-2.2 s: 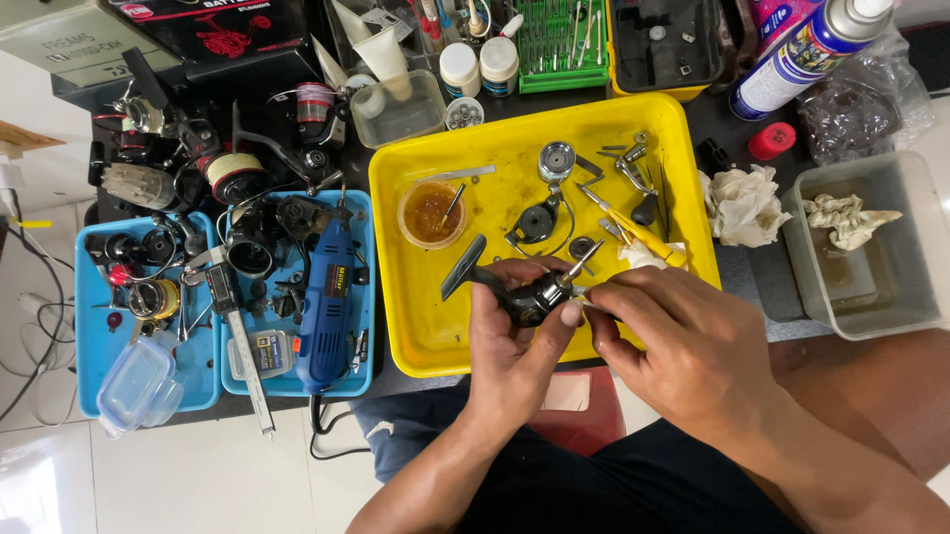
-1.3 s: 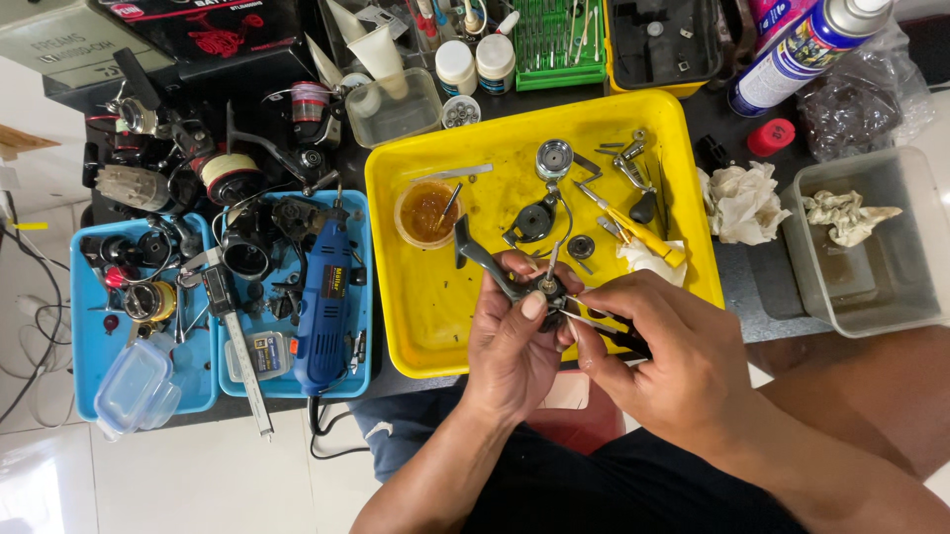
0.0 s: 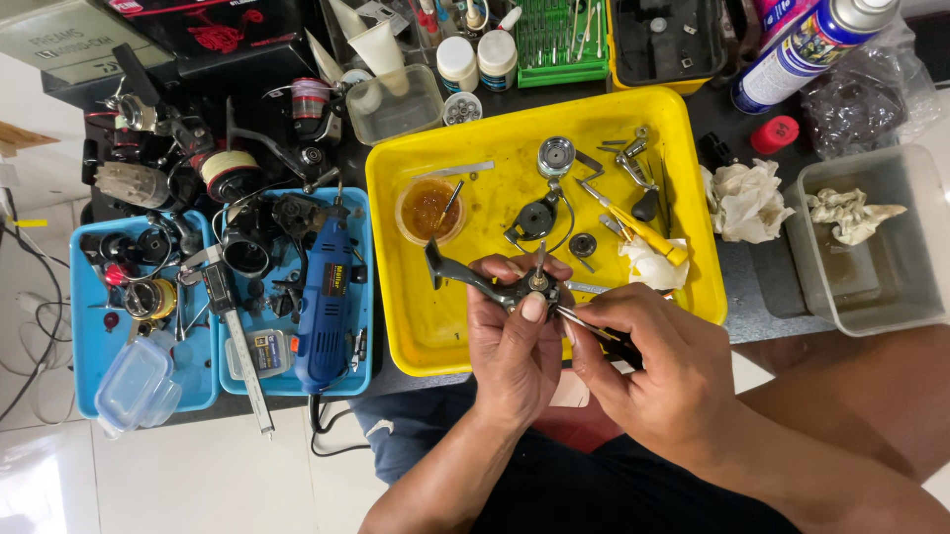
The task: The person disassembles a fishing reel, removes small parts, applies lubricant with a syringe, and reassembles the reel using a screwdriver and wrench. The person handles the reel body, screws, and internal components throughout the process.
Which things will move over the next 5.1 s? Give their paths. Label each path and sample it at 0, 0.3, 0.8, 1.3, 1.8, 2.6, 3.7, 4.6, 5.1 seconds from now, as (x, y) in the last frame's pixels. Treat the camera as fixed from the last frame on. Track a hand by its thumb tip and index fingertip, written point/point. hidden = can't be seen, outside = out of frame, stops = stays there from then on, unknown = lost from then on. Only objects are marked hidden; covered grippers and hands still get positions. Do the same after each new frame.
black fishing reel body: (522, 294) (523, 293) (521, 295) (544, 305) (545, 326) (536, 280) (529, 340) (510, 371) (513, 373)
small black-handled scissors: (606, 337) (606, 335) (604, 339) (630, 308) (648, 330) (633, 289) (647, 344) hidden hidden
left hand: (539, 302)/(513, 278) (542, 306)/(512, 282) (538, 309)/(507, 287) (543, 315)/(533, 281) (552, 349)/(533, 304) (529, 277)/(516, 249) (557, 361)/(505, 328) (536, 384)/(476, 388) (534, 389)/(479, 384)
right hand: (571, 324)/(585, 315) (575, 324)/(580, 310) (570, 327)/(582, 312) (577, 336)/(607, 281) (584, 357)/(618, 300) (593, 286)/(605, 277) (588, 345)/(599, 333) (585, 375)/(557, 391) (573, 374)/(574, 412)

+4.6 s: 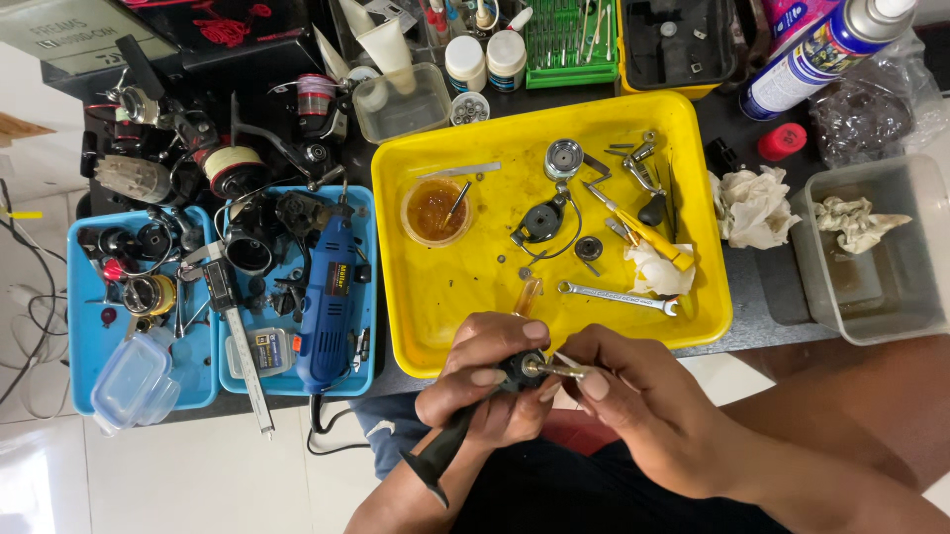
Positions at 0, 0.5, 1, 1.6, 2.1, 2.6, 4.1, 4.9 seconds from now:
black fishing reel body: (517, 372) (519, 375) (523, 374) (524, 374) (525, 372) (489, 279) (430, 268) (396, 263)
small black-handled scissors: hidden hidden hidden hidden hidden (638, 257) (625, 237) (625, 237)
syringe of amber lubricant: (527, 295) (527, 295) (527, 295) (527, 295) (527, 295) (527, 295) (527, 295) (558, 314)
left hand: (543, 386)/(483, 390) (541, 391)/(486, 386) (540, 395)/(487, 383) (547, 394)/(486, 374) (548, 392)/(486, 368) (470, 281)/(469, 241) (394, 256)/(418, 229) (352, 247)/(385, 229)
right hand: (592, 378)/(561, 393) (579, 377)/(578, 414) (574, 381)/(556, 409) (574, 388)/(557, 415) (575, 384)/(566, 414) (608, 254)/(601, 241) (549, 306)/(534, 298) (581, 316)/(584, 291)

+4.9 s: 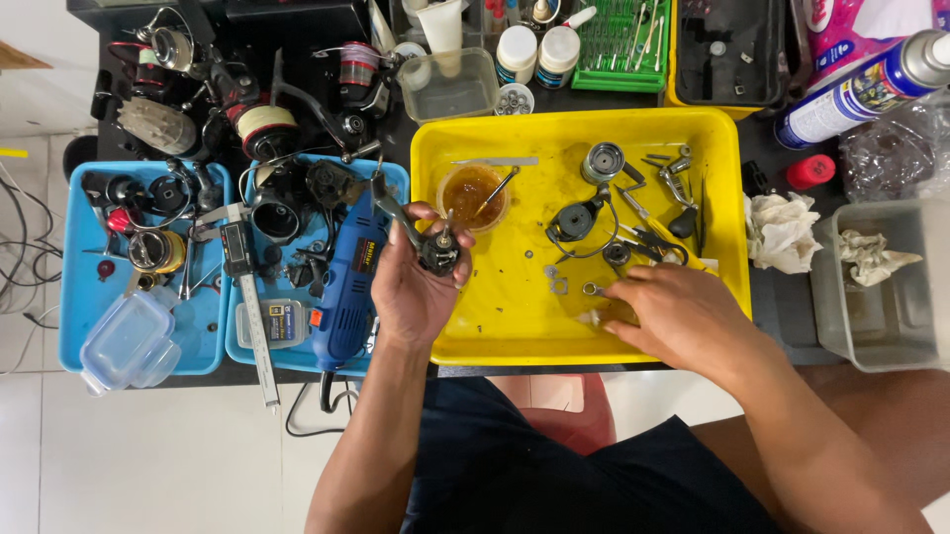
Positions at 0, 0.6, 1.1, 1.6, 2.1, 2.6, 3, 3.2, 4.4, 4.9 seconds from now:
black fishing reel body: (436, 249) (446, 258) (454, 267) (451, 273) (439, 267) (435, 259) (437, 261) (449, 265) (620, 324) (626, 331)
syringe of amber lubricant: (597, 317) hidden hidden (615, 322) (615, 322) (615, 322) (608, 323) (621, 303) (718, 305) (734, 316)
left hand: (395, 227)/(429, 213) (418, 242)/(439, 219) (428, 249)/(451, 224) (427, 255)/(450, 229) (422, 251)/(436, 233) (411, 247)/(430, 227) (411, 248)/(431, 225) (423, 253)/(443, 226) (622, 377)/(640, 310) (647, 387)/(653, 313)
right hand: (612, 322)/(614, 298) (566, 298)/(570, 282) (560, 311)/(563, 293) (639, 232)/(649, 215) (615, 158)/(621, 135) (764, 246)/(755, 227) (620, 335)/(621, 319) (633, 331)/(628, 294) (713, 308)/(693, 303) (733, 314)/(719, 305)

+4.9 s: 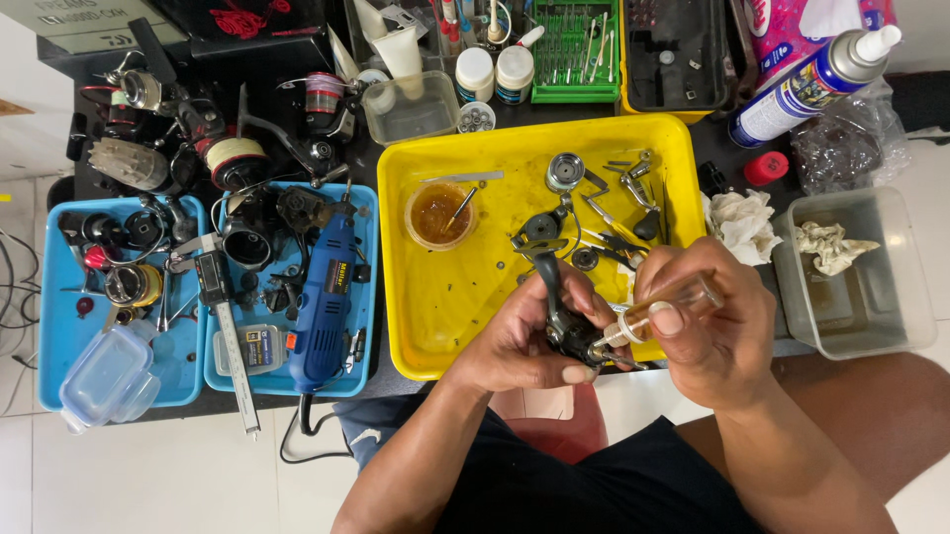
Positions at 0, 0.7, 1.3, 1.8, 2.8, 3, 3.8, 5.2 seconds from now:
black fishing reel body: (572, 334) (567, 329) (563, 327) (559, 323) (561, 317) (561, 317) (464, 295) (496, 309)
syringe of amber lubricant: (662, 311) (657, 309) (654, 308) (653, 310) (660, 313) (657, 313) (650, 194) (595, 213)
left hand: (593, 387)/(596, 314) (582, 368)/(580, 308) (581, 366)/(578, 306) (567, 360)/(571, 302) (566, 351)/(570, 294) (565, 348)/(569, 294) (463, 318)/(459, 264) (522, 330)/(517, 290)
right hand: (661, 311)/(654, 303) (651, 313)/(659, 301) (645, 313)/(659, 304) (640, 315)/(657, 309) (647, 321)/(658, 300) (642, 319)/(657, 307) (642, 214)/(641, 178) (541, 310)/(545, 318)

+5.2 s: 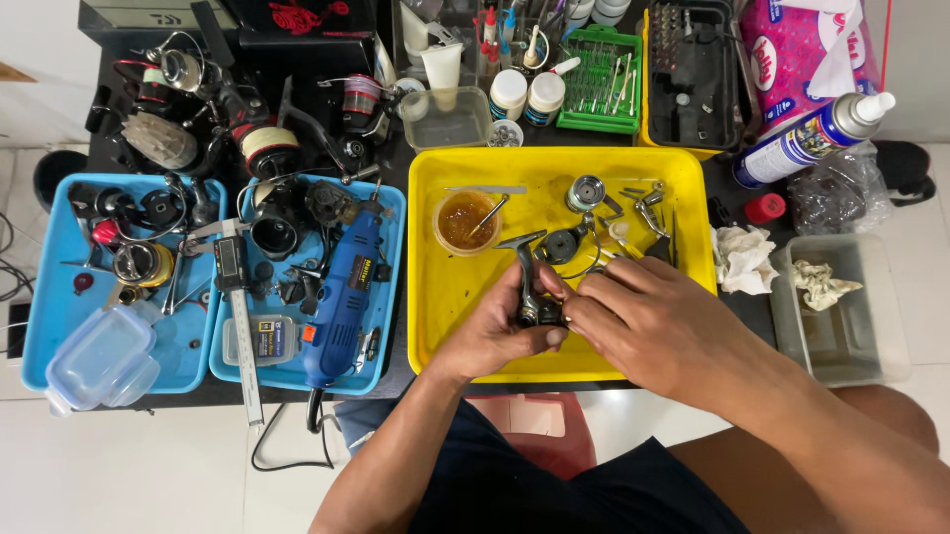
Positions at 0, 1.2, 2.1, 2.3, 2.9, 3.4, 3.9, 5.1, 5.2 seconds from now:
black fishing reel body: (537, 310) (548, 320) (560, 322) (551, 302) (599, 280) (601, 283) (618, 302) (630, 332) (635, 336)
left hand: (560, 332)/(558, 294) (575, 346)/(563, 310) (584, 346)/(573, 309) (572, 321)/(541, 293) (579, 274)/(592, 262) (578, 274)/(589, 267) (588, 286)/(618, 267) (626, 339)/(610, 309) (636, 352)/(605, 317)
right hand: (584, 314)/(589, 321) (598, 326)/(581, 327) (597, 317)/(601, 351) (625, 290)/(627, 285) (677, 288)/(670, 266) (650, 323)/(665, 260) (621, 353)/(651, 275) (691, 369)/(688, 299) (695, 363)/(697, 311)

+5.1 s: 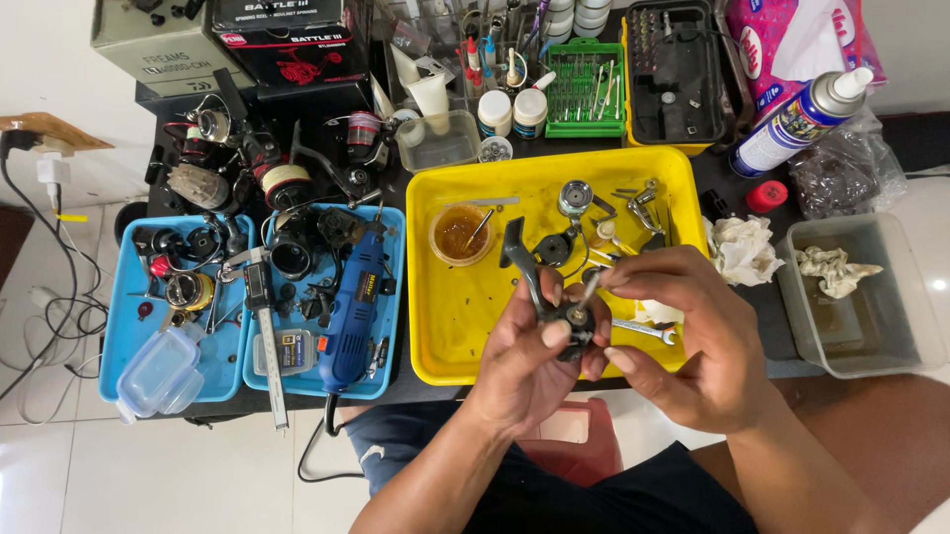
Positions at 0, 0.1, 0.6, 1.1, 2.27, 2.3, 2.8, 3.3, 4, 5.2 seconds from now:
black fishing reel body: (568, 323) (575, 327) (573, 346) (569, 349) (543, 349) (541, 348) (459, 305) (442, 294) (452, 303) (481, 328)
left hand: (567, 330)/(557, 304) (576, 342)/(553, 312) (603, 374)/(560, 335) (598, 386)/(581, 322) (545, 379)/(548, 323) (546, 378)/(549, 322) (484, 319)/(457, 293) (467, 304)/(442, 279) (476, 314)/(449, 286) (508, 344)/(495, 314)
right hand: (619, 353)/(616, 289) (625, 348)/(630, 300) (615, 354)/(628, 353) (603, 358)/(624, 364) (596, 372)/(596, 341) (597, 367)/(598, 337) (679, 251)/(686, 236) (657, 269)/(659, 253) (615, 330)/(618, 323) (650, 269)/(661, 257)

